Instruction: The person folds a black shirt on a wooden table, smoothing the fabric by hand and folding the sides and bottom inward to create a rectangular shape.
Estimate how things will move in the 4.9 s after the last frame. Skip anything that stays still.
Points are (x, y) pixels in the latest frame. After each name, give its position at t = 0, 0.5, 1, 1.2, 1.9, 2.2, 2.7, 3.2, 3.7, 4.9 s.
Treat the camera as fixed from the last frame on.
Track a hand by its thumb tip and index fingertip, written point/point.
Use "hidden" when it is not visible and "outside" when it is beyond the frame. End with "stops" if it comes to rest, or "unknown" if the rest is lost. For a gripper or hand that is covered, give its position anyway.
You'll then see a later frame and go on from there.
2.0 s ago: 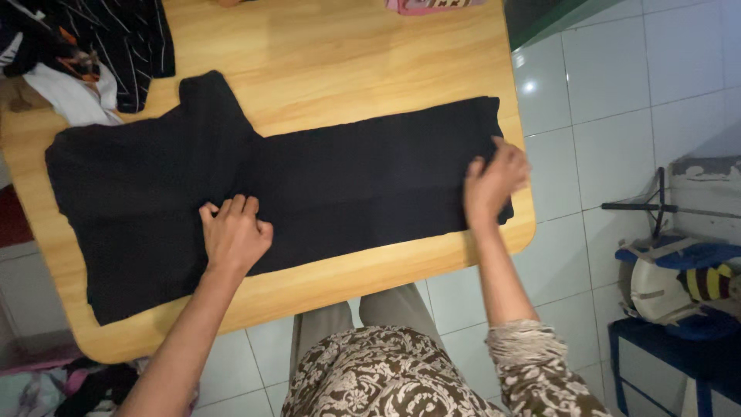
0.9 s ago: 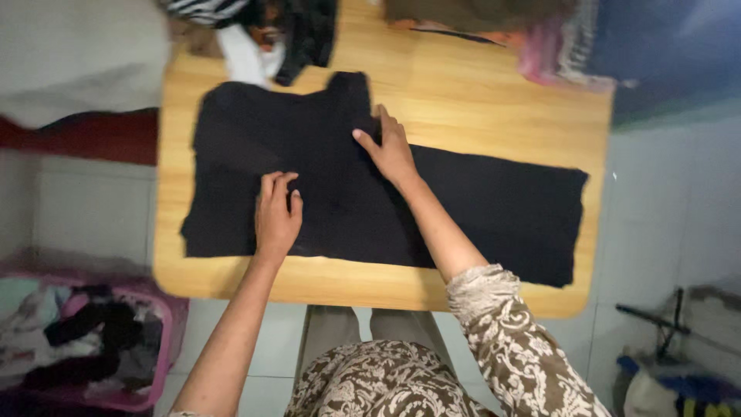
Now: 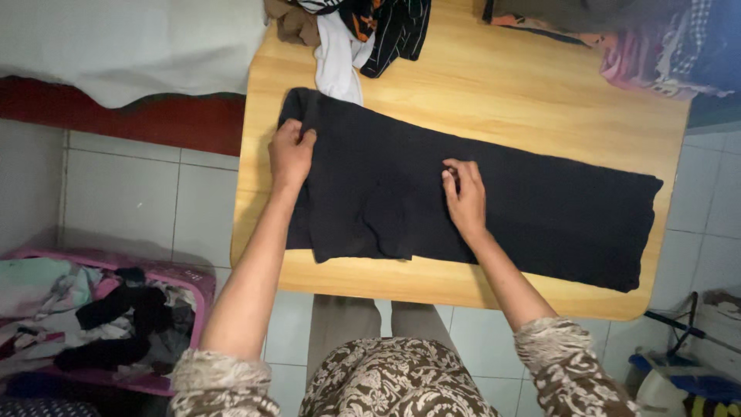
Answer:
black T-shirt: (452, 197) (436, 182) (436, 178) (452, 188) (463, 200) (455, 199) (455, 199) (455, 199) (484, 191) (448, 181)
left hand: (312, 131)/(303, 132) (298, 96)/(293, 109) (275, 92)/(259, 74) (374, 166)/(378, 152) (464, 186)/(469, 165) (479, 178)/(472, 147) (479, 177)/(475, 145) (478, 178)/(474, 147) (352, 174)/(369, 149) (311, 107)/(311, 102)
right hand: (446, 173)/(447, 164) (438, 173)/(441, 164) (449, 193)/(450, 176) (501, 230)/(501, 208) (522, 195)/(525, 175) (634, 187)/(650, 169) (662, 180)/(676, 176) (633, 195)/(668, 183) (435, 224)/(408, 215) (411, 189)/(423, 159)

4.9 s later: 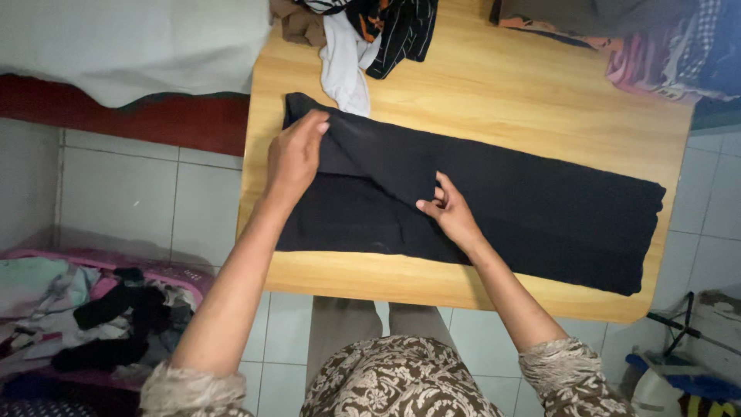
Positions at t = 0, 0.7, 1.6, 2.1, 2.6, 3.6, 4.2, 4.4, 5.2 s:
left hand: (322, 124)/(323, 118) (308, 203)/(304, 192) (286, 90)/(283, 109) (334, 163)/(324, 160) (325, 187)/(301, 150) (313, 102)/(295, 83) (398, 168)/(392, 129) (464, 182)/(461, 148) (509, 220)/(506, 183)
right hand: (419, 203)/(432, 172) (423, 187)/(427, 178) (446, 179)/(444, 166) (426, 167)/(429, 172) (421, 205)/(443, 162) (365, 169)/(372, 138) (579, 190)/(603, 177) (569, 181)/(591, 168) (536, 229)/(555, 203)

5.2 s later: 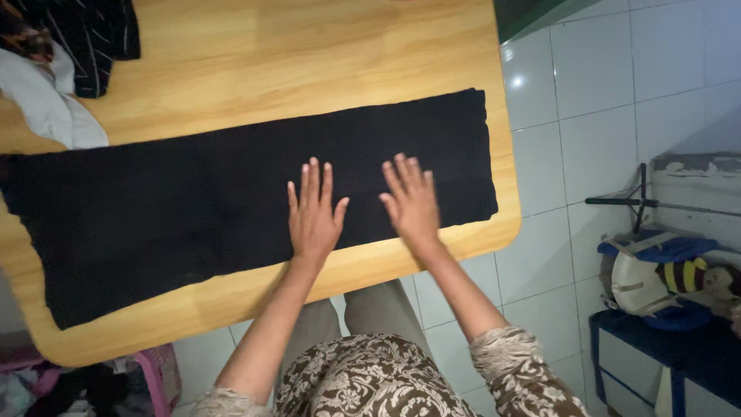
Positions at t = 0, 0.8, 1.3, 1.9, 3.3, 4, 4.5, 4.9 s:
black T-shirt: (272, 193) (275, 213) (242, 213) (237, 226) (234, 223) (262, 195) (301, 182) (308, 187)
left hand: (349, 198)/(327, 163) (369, 181)/(376, 172) (358, 188)/(337, 166) (410, 213)/(379, 171) (359, 196)/(339, 165) (324, 210)/(308, 183) (185, 256)/(130, 261) (208, 208)/(204, 173)
right hand: (382, 195)/(388, 163) (420, 184)/(433, 170) (418, 176)/(415, 168) (400, 140)/(402, 138) (383, 159)/(385, 132) (437, 173)/(449, 149) (216, 234)/(202, 208) (222, 154)/(204, 174)

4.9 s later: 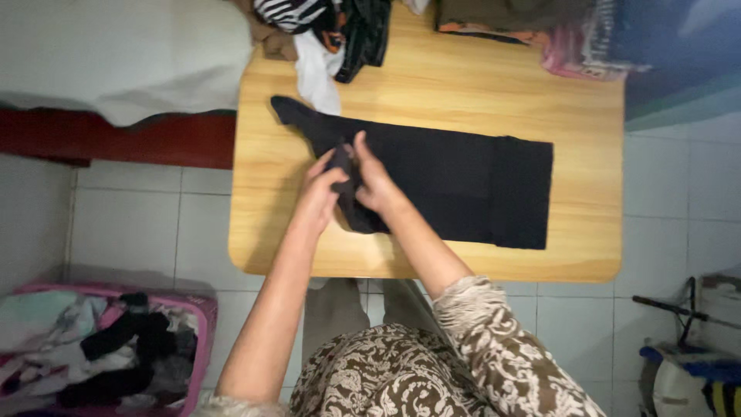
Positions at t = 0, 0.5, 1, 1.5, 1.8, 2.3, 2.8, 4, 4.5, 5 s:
black T-shirt: (423, 182) (472, 182) (462, 177) (458, 177) (464, 194) (475, 189) (478, 191) (493, 159) (493, 159) (487, 173)
left hand: (342, 177)/(342, 148) (516, 249)/(519, 200) (398, 235)/(404, 224) (408, 214)/(409, 200) (411, 189)/(410, 173) (411, 166)/(401, 138) (422, 158)/(414, 134) (418, 169)/(409, 139) (422, 225)/(425, 188) (438, 166)/(430, 136)
right hand: (360, 136)/(335, 150) (580, 181)/(533, 166) (525, 200)/(518, 189) (505, 230)/(513, 228) (526, 181)/(539, 158) (540, 160)/(540, 141) (547, 144)/(542, 138) (517, 167)/(538, 148) (542, 197)/(557, 181) (472, 163)/(478, 141)

